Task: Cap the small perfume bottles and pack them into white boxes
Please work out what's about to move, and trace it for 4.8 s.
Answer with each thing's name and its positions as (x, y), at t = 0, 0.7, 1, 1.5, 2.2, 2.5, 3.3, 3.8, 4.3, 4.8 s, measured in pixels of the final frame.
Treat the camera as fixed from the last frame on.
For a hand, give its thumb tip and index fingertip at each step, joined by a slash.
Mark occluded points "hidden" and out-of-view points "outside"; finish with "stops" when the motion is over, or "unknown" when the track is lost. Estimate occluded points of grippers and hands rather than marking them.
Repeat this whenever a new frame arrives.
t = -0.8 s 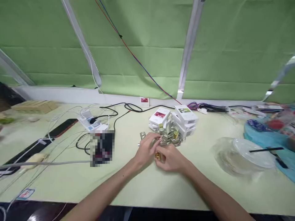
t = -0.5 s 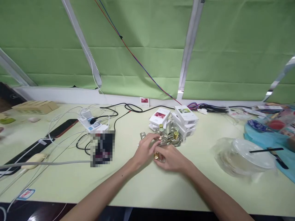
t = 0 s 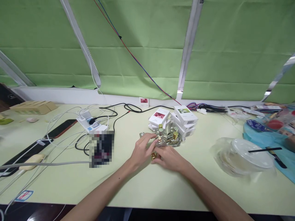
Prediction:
left hand: (155, 140)/(157, 138) (158, 146)/(158, 141) (157, 145)/(158, 142) stops
right hand: (153, 162)/(154, 157) (161, 141)/(160, 136) (159, 140)/(158, 137) (160, 140)/(158, 141) (160, 139)/(159, 145) (160, 140)/(158, 144) (160, 140)/(160, 145) (160, 140)/(158, 145) (160, 139)/(160, 146) (159, 140)/(157, 143)

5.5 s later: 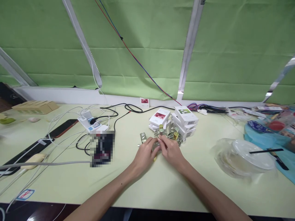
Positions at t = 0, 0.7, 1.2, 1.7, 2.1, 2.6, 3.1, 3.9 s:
right hand: (160, 140)/(159, 146) (160, 140)/(159, 145) (160, 140)/(158, 141) stops

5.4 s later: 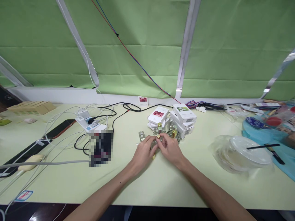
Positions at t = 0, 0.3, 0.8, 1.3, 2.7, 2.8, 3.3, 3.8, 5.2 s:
gold bottle cap: (154, 157) (154, 157) (154, 157) hidden (155, 151) (157, 148) (161, 135) (160, 134) (158, 136)
left hand: (156, 145)/(159, 140) (156, 145)/(159, 140) (155, 145)/(158, 139) (156, 143)/(158, 139) (149, 140)/(153, 142) (149, 140)/(153, 142) (153, 141)/(154, 140) (158, 145)/(156, 137) (156, 144)/(158, 139)
right hand: (158, 139)/(157, 138) (157, 139)/(157, 138) (158, 140)/(158, 134) (159, 146)/(160, 155) (155, 153)/(153, 155) (156, 149)/(153, 149) (165, 137)/(161, 128) (165, 136)/(162, 128) (161, 138)/(155, 133)

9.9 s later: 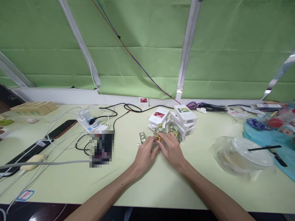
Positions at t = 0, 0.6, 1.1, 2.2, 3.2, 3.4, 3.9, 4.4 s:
left hand: (157, 145)/(159, 140) (157, 146)/(158, 139) (158, 147)/(158, 138) (156, 150)/(158, 140) (159, 150)/(157, 139) (160, 150)/(156, 139) (159, 149)/(156, 142) (157, 149)/(155, 146)

